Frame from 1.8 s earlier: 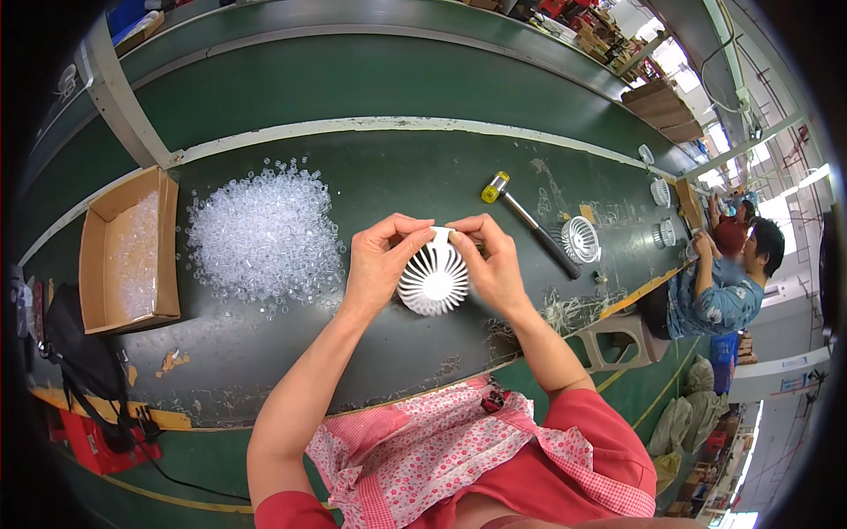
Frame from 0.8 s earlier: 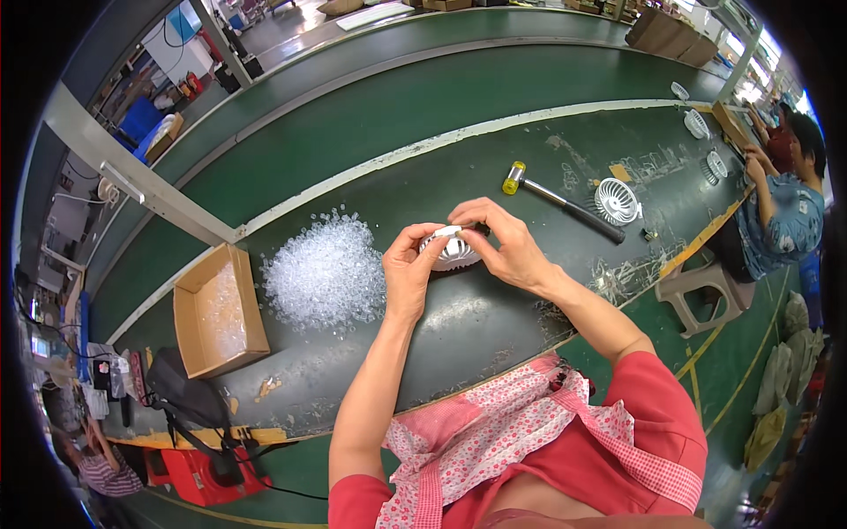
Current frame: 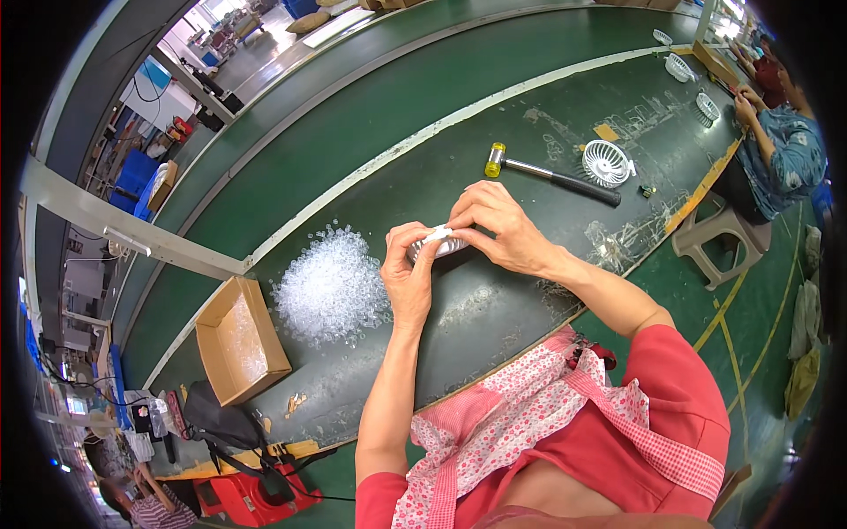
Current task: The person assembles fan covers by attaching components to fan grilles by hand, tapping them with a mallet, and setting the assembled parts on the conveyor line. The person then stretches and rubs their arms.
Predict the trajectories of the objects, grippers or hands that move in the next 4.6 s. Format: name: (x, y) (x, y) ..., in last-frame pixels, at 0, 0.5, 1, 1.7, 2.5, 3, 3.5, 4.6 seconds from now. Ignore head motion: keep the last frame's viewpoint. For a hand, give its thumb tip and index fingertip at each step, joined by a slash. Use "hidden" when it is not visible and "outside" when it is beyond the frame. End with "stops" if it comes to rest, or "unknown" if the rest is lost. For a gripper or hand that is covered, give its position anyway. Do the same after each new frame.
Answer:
white round fan grille: (438, 245) (455, 186) (492, 62) stops
white round fan grille: (605, 163) (605, 163) (605, 163) (461, 190) (416, 206) (431, 207) (433, 209) (432, 197)
left hand: (438, 241)/(430, 234) (416, 233)/(395, 210) (444, 249)/(434, 223) (445, 233)/(438, 205) (394, 224)/(392, 204) (436, 245)/(410, 238) (418, 252)/(413, 252) (421, 233)/(437, 251)
right hand: (458, 238)/(456, 226) (439, 157)/(444, 153) (560, 156)/(556, 142) (492, 219)/(490, 199) (440, 236)/(432, 217) (433, 224)/(437, 212) (430, 224)/(442, 218) (437, 245)/(423, 225)

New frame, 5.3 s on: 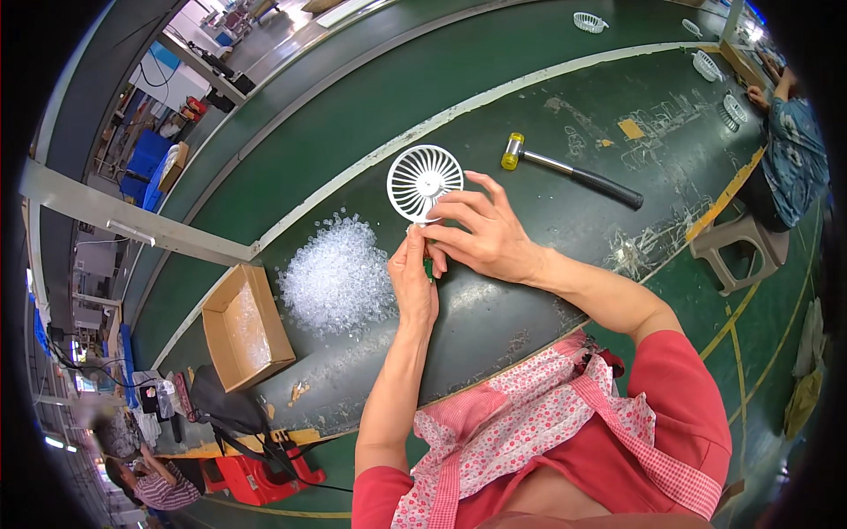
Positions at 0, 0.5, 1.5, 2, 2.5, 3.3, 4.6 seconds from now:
white round fan grille: (425, 183) (444, 192) (393, 220) (409, 223) (460, 257) (473, 227) (475, 234)
left hand: (408, 227)/(438, 230) (417, 226)/(428, 222) (429, 236)/(429, 222) (433, 241)/(429, 234) (436, 241)/(430, 240) (486, 256)/(471, 229) (415, 280)/(411, 277)
right hand: (444, 243)/(431, 229) (456, 217)/(453, 208) (448, 236)/(447, 233) (455, 227)/(453, 217) (453, 237)/(450, 231) (546, 176)/(542, 151) (480, 198)/(480, 195)

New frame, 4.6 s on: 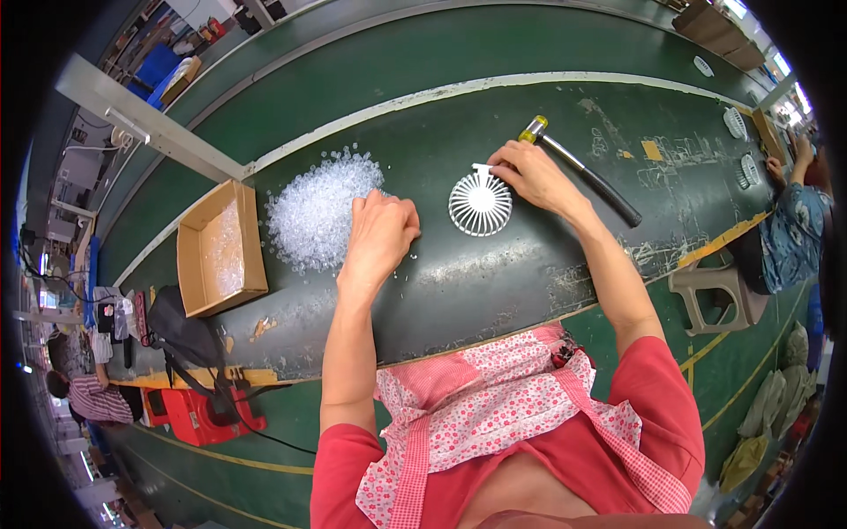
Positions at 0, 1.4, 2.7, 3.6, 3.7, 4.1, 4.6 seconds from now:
white round fan grille: (480, 204) (469, 220) (467, 223) (460, 214) (460, 204) stops
left hand: (411, 235)/(407, 231) (452, 192)/(453, 178) (442, 182)/(454, 171) (445, 188)/(446, 178) (445, 189)/(446, 179) (461, 198)/(460, 184) (461, 199)/(458, 188)
right hand: (495, 170)/(494, 167) (480, 183)/(480, 173) (479, 187)/(476, 178) (482, 187)/(486, 178) (483, 187)/(487, 177) (480, 196)/(485, 186) (476, 199)/(480, 190)

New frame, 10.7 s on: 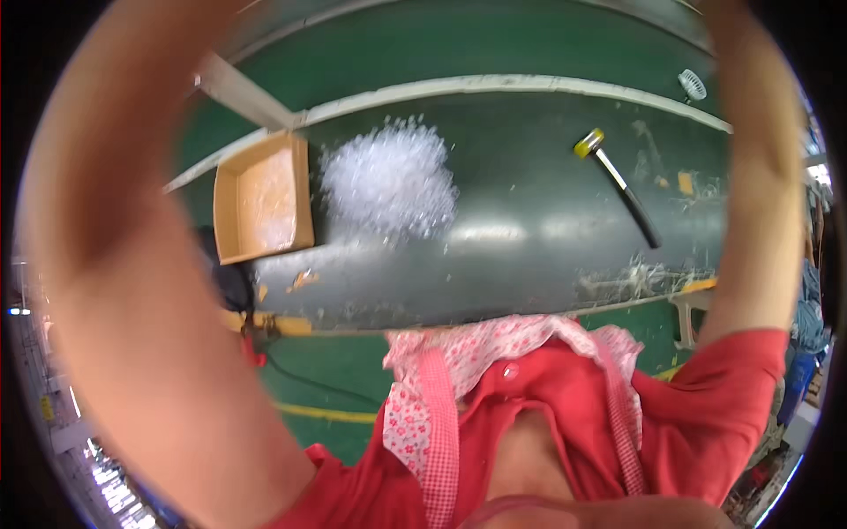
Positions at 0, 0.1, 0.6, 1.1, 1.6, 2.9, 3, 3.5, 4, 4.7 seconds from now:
right hand: (450, 19)/outside (520, 6)/outside (553, 20)/(573, 5) (558, 41)/(574, 33) (524, 50)/(533, 50) (424, 369)/(405, 348) (417, 394)/(394, 366) (461, 241)/(447, 230) (440, 291)/(424, 260) (427, 318)/(424, 305)

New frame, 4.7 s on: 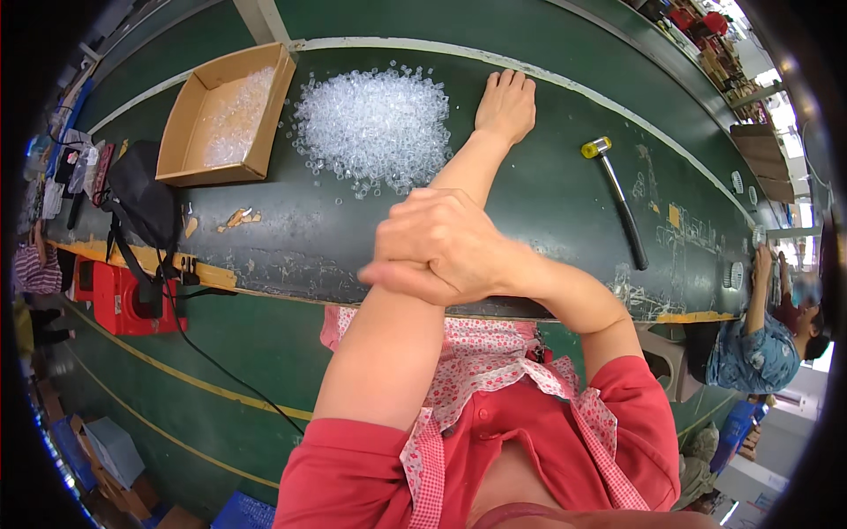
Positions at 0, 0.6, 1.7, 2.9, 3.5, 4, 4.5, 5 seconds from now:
left hand: (529, 96)/(527, 88) (523, 97)/(523, 80) (521, 101)/(577, 116) (556, 152)/(582, 178) (600, 211)/(591, 206) (600, 242)/(592, 238) (598, 258)/(593, 249) (611, 170)/(622, 141)
right hand: (385, 269)/(384, 252) (400, 235)/(389, 212) (496, 8)/outside (515, 64)/(520, 59) (543, 78)/(541, 66) unknown

